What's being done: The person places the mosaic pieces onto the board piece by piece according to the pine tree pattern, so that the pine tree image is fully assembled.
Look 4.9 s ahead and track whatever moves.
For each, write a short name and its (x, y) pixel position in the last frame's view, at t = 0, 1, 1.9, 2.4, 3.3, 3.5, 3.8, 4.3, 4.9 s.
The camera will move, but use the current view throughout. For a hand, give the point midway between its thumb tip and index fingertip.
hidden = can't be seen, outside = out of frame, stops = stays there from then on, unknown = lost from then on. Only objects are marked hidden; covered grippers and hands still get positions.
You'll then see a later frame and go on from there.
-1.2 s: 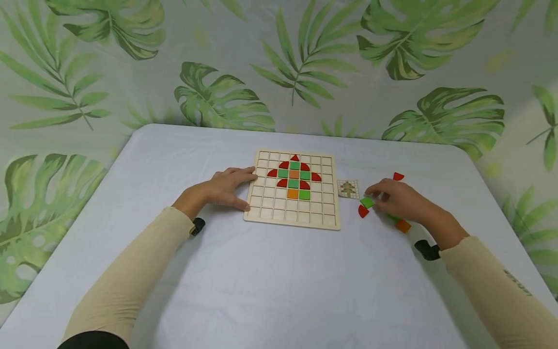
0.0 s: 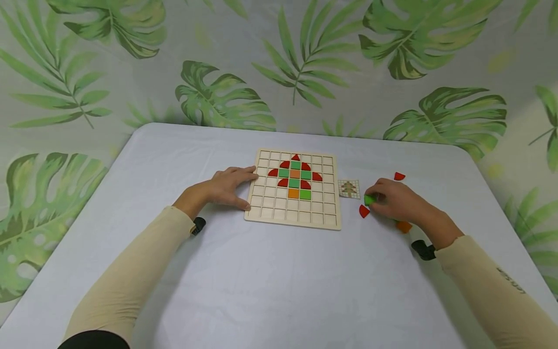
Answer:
green square mosaic tile: (369, 200) (347, 183) (297, 189) (284, 192) stops
right hand: (371, 201) (348, 185) (299, 190) (286, 193) (284, 195) (283, 194) (284, 194) (286, 191) (313, 179)

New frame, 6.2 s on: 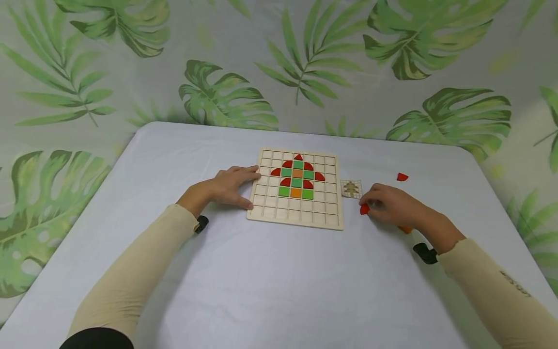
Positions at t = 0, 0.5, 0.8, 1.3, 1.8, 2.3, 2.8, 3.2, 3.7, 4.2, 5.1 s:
red quarter-circle mosaic tile: (364, 209) (365, 208) (364, 205) (360, 188) (331, 177) (292, 178) (273, 185) (272, 191) stops
right hand: (367, 209) (367, 209) (367, 206) (363, 190) (334, 180) (295, 179) (276, 186) (275, 191) (276, 192) (277, 190) (309, 178)

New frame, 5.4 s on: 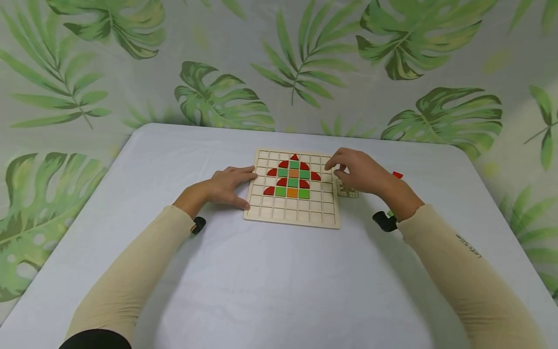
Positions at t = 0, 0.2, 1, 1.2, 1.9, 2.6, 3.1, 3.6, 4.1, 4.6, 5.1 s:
red quarter-circle mosaic tile: (398, 175) (398, 175) (398, 175) (397, 176) (396, 175) (396, 175) (396, 175) (378, 176) (342, 187) (319, 194) (315, 195)
right hand: (334, 172) (355, 169) (396, 168) (399, 174) (396, 176) (395, 177) (394, 176) (377, 179) (343, 190) (320, 196) (314, 197)

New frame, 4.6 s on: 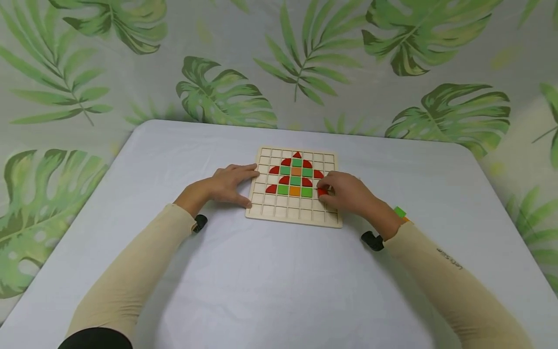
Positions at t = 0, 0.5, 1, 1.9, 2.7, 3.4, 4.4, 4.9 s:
green square mosaic tile: (399, 212) (399, 212) (399, 212) (399, 212) (399, 212) (397, 212) (394, 208) (364, 195)
right hand: (323, 195) (317, 195) (318, 193) (344, 181) (412, 190) (397, 213) (394, 208) (364, 197)

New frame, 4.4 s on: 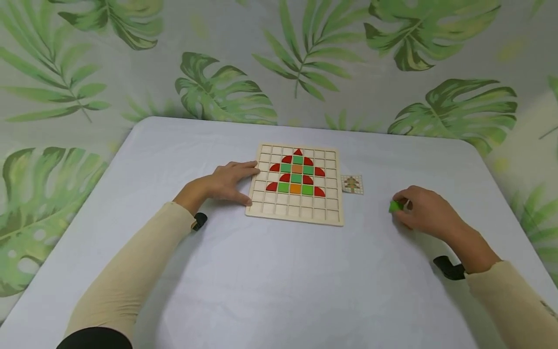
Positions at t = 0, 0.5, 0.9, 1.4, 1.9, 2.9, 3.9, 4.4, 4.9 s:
green square mosaic tile: (396, 207) (365, 194) (320, 199) (300, 200) stops
right hand: (396, 207) (366, 196) (322, 199) (301, 201) (297, 201) (295, 201) (326, 192) (384, 196) (419, 204)

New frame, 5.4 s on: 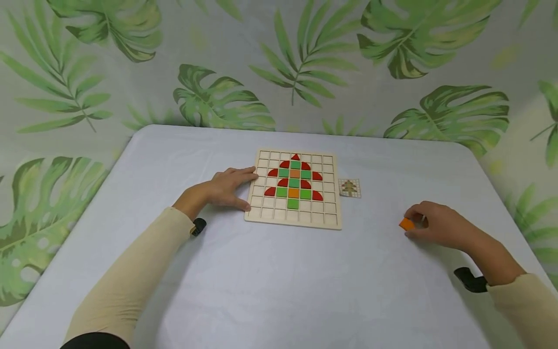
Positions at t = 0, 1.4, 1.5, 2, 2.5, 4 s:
orange square mosaic tile: (407, 224) (384, 202) (378, 200) (345, 200) (317, 207) hidden
right hand: (408, 227) (385, 204) (379, 203) (347, 204) (320, 208) unknown

